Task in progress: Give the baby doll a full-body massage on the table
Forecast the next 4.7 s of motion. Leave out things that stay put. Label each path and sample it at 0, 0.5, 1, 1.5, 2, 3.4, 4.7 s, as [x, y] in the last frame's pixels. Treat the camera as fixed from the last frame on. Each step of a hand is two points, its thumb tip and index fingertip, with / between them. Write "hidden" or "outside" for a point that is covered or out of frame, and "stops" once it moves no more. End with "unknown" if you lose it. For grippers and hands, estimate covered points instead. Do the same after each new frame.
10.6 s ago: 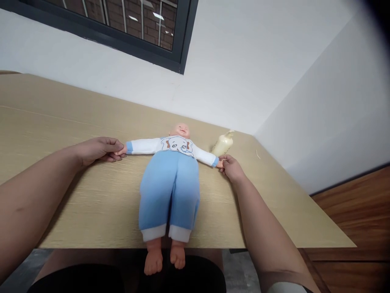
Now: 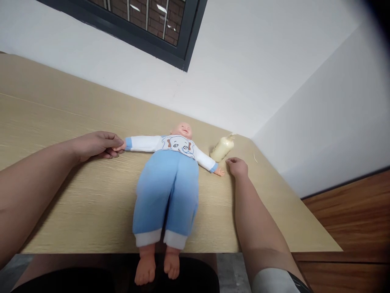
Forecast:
right hand: [227, 161]/[227, 161] [230, 160]/[229, 162] [234, 163]/[234, 156] [237, 166]/[237, 159] [233, 170]/[234, 158] [233, 169]/[232, 157] [230, 163]/[230, 157]

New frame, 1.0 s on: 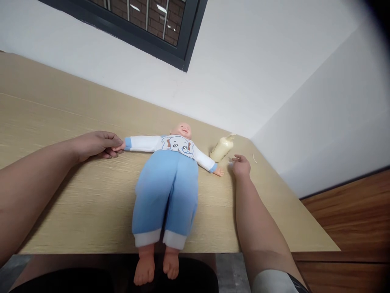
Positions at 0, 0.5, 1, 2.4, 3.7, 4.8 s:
right hand: [234, 163]/[234, 157] [237, 166]/[236, 159] [233, 171]/[233, 158] [232, 169]/[231, 158] [230, 163]/[230, 158] [230, 166]/[227, 163]

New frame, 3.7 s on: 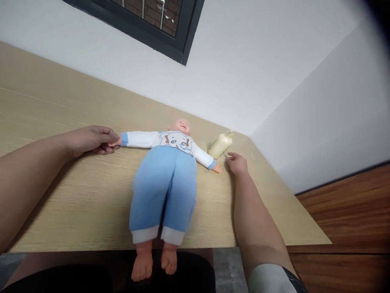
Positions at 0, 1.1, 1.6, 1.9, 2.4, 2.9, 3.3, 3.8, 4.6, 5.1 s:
right hand: [228, 159]/[228, 154] [228, 163]/[225, 160] [232, 163]/[229, 157] [241, 155]/[239, 154] [216, 171]/[219, 167] [217, 161]/[220, 164] [219, 165]/[219, 163] [217, 160]/[216, 162] [217, 166]/[217, 164] [220, 163]/[217, 164]

